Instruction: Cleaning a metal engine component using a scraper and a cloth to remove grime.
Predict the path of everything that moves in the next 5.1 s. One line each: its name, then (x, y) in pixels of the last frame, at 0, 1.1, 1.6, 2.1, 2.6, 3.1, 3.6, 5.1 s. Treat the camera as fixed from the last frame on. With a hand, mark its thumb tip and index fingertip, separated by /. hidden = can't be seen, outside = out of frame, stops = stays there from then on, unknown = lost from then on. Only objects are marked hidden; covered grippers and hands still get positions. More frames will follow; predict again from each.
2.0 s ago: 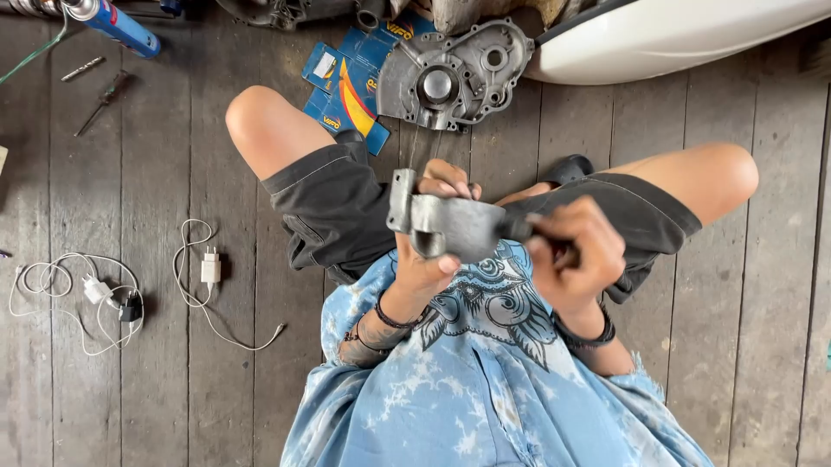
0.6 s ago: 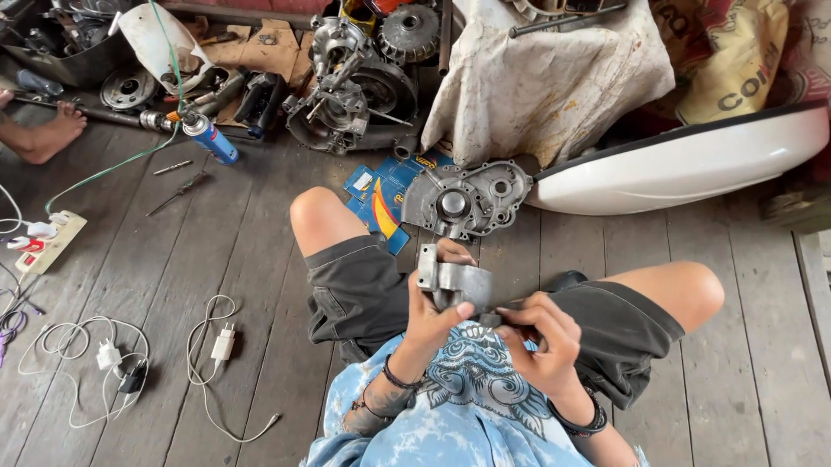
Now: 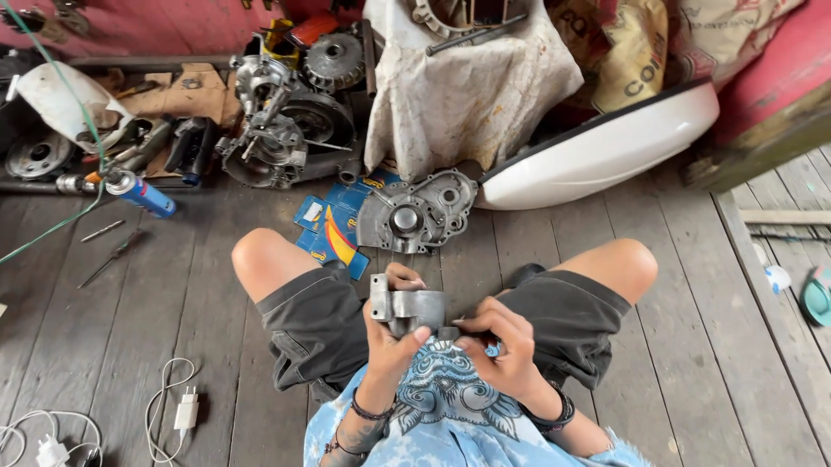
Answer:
grey metal engine housing with round plate: (410, 307) (409, 312) (412, 313) (418, 318) (415, 317) (425, 320) (426, 319) (424, 294)
black-handled wire brush: (470, 339) (469, 336) (472, 329) (477, 318) (480, 319) (485, 322) (484, 317) (468, 331)
left hand: (426, 328)/(415, 292) (408, 338)/(420, 298) (423, 347)/(427, 295) (435, 352)/(437, 294) (432, 343)/(434, 282) (449, 344)/(448, 282) (452, 342)/(446, 277) (423, 294)/(432, 271)
right hand: (458, 338)/(463, 329) (455, 335)/(454, 328) (458, 330)/(464, 322) (464, 316)/(470, 310) (468, 315)/(473, 312) (475, 319)/(483, 310) (471, 315)/(476, 306) (449, 331)/(458, 327)

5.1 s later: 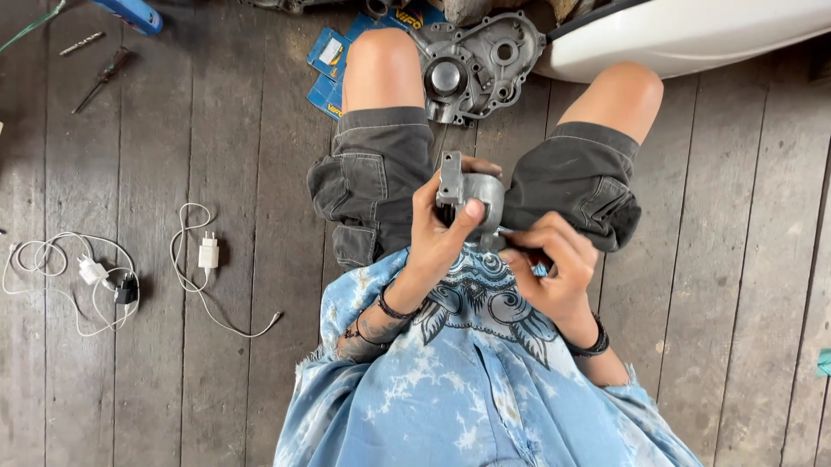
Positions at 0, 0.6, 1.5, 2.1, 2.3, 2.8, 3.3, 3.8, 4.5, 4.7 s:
grey metal engine housing with round plate: (476, 197) (481, 184) outside outside outside outside outside outside outside outside
black-handled wire brush: (519, 248) (539, 215) (562, 3) outside outside outside outside outside outside outside
left hand: (478, 199)/(492, 167) (460, 162)/(449, 153) outside outside outside outside outside outside outside outside
right hand: (498, 245)/(507, 239) (515, 206)/(523, 195) (537, 3)/outside outside outside outside outside outside outside outside

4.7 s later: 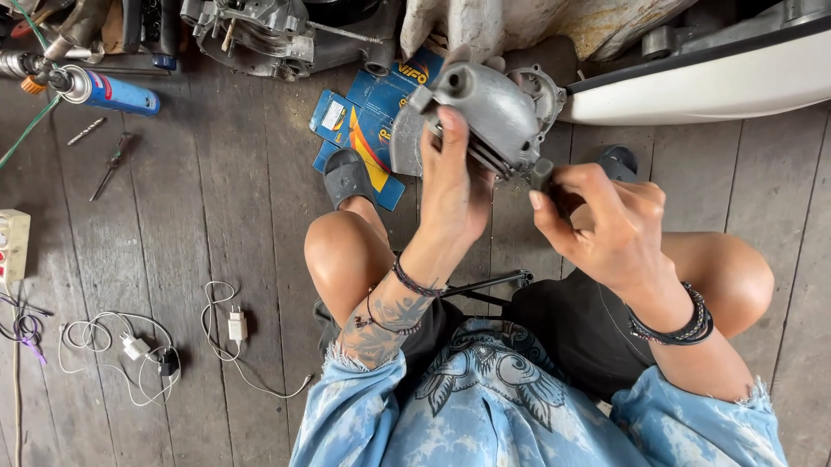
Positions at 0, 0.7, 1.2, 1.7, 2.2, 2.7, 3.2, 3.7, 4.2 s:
grey metal engine housing with round plate: (487, 114) (480, 122) (499, 125) (490, 120) (496, 131) (488, 135) (486, 123) (532, 111) (805, 45)
black-handled wire brush: (554, 189) (553, 200) (564, 190) (549, 206) (546, 210) (553, 191) (549, 200) (676, 189) outside
left hand: (446, 122)/(452, 103) (442, 125)/(462, 67) (460, 90)/(461, 83) (447, 105)/(467, 86) (440, 95)/(509, 94) (429, 98)/(503, 92) (441, 97)/(496, 87) (484, 114)/(463, 70) unknown
right hand: (536, 193)/(559, 187) (530, 201)/(554, 195) (546, 192)/(564, 191) (523, 202)/(544, 198) (520, 208)/(547, 202) (535, 195)/(559, 196) (524, 201)/(555, 198) (711, 176)/(717, 164) unknown

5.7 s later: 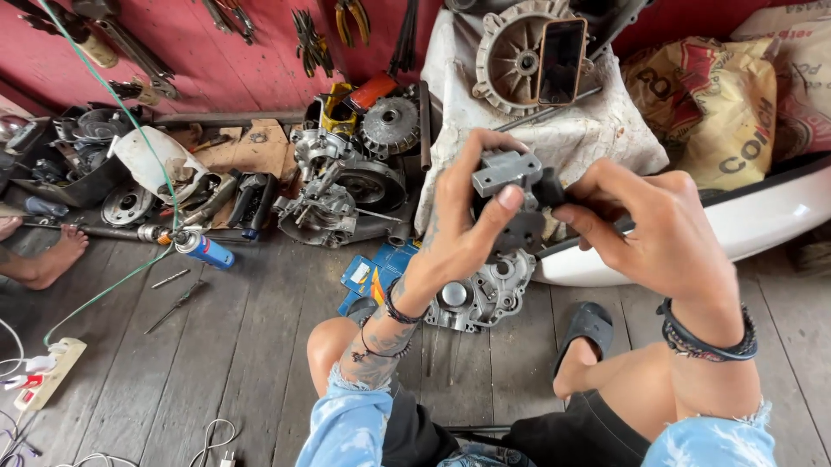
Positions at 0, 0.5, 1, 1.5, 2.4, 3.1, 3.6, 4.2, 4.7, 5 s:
grey metal engine housing with round plate: (512, 197) (507, 195) (499, 197) (480, 210) (470, 212) (492, 217) (505, 231) (511, 221) (505, 230) (504, 223)
black-handled wire brush: (561, 195) (555, 204) (561, 213) (560, 210) (582, 209) (587, 220) (585, 239) (586, 238) (597, 250) (589, 251)
left hand: (513, 188)/(519, 156) (512, 188)/(512, 158) (502, 200)/(505, 166) (476, 195)/(493, 176) (432, 185)/(487, 168) (472, 251)/(503, 178) (489, 282)/(519, 183) (533, 241)/(523, 172) (512, 265)/(517, 178) (512, 259)/(504, 180)
right hand: (559, 210)/(580, 207) (558, 222)/(587, 219) (549, 222)/(582, 224) (546, 217)/(574, 215) (548, 215)/(568, 205) (551, 247)/(585, 208) (565, 268)/(592, 230) (569, 273)/(597, 236) (542, 321)/(570, 277) (551, 304)/(577, 259)

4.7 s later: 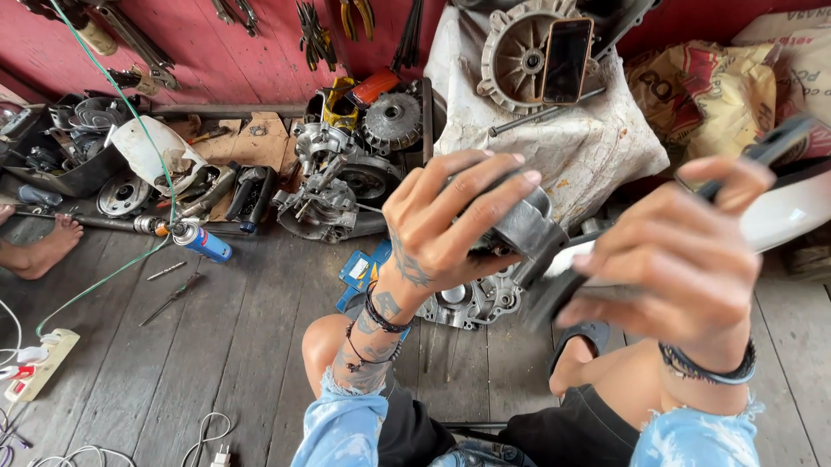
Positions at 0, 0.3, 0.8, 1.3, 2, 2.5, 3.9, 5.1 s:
grey metal engine housing with round plate: (519, 224) (519, 217) (511, 210) (509, 202) (503, 198) (497, 197) (505, 205) (442, 168)
black-handled wire brush: (610, 246) (603, 246) (617, 228) (619, 245) (625, 227) (614, 229) (603, 239) (599, 204)
left hand: (527, 259)/(532, 173) (527, 253)/(518, 175) (540, 227)/(560, 215) (539, 220)/(562, 213) (516, 205)/(541, 195) (504, 199)/(533, 187) (509, 205)/(505, 150) (397, 148)/(439, 137)
right hand: (554, 316)/(582, 273) (564, 299)/(589, 255) (568, 273)/(604, 237) (556, 300)/(583, 275) (558, 280)/(577, 258) (557, 272)/(591, 246) (556, 270)/(599, 236) (597, 203)/(594, 189)

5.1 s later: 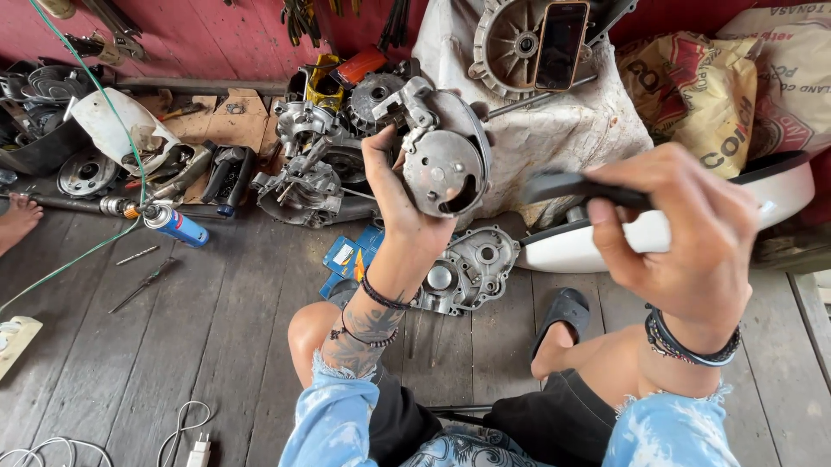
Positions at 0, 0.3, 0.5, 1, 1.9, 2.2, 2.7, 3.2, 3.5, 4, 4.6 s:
grey metal engine housing with round plate: (439, 152) (490, 146) (492, 172) (498, 155) (481, 153) (446, 147) (471, 150) (471, 155) (475, 170) (456, 170) (488, 184)
black-handled wire brush: (604, 192) (573, 194) (562, 214) (583, 193) (572, 216) (575, 200) (589, 199) (558, 186) (550, 197) (546, 221) (534, 224)
left hand: (393, 129)/(436, 119) (451, 115)/(471, 106) (486, 165)/(501, 124) (521, 167)/(476, 98) (507, 151)/(492, 101) (432, 126)/(411, 82) (484, 173)/(425, 98) (496, 182)/(432, 102) (491, 196)/(437, 111) (425, 178)/(417, 101) (475, 186)/(472, 110)
right hand: (602, 191)/(599, 177) (552, 191)/(551, 176) (574, 207)/(561, 204) (592, 184)/(591, 190) (583, 227)/(583, 210) (576, 197)/(581, 198) (577, 196)/(591, 197) (570, 194)/(579, 191) (567, 206)/(570, 198) (566, 226)/(565, 217) (553, 234)/(559, 226)

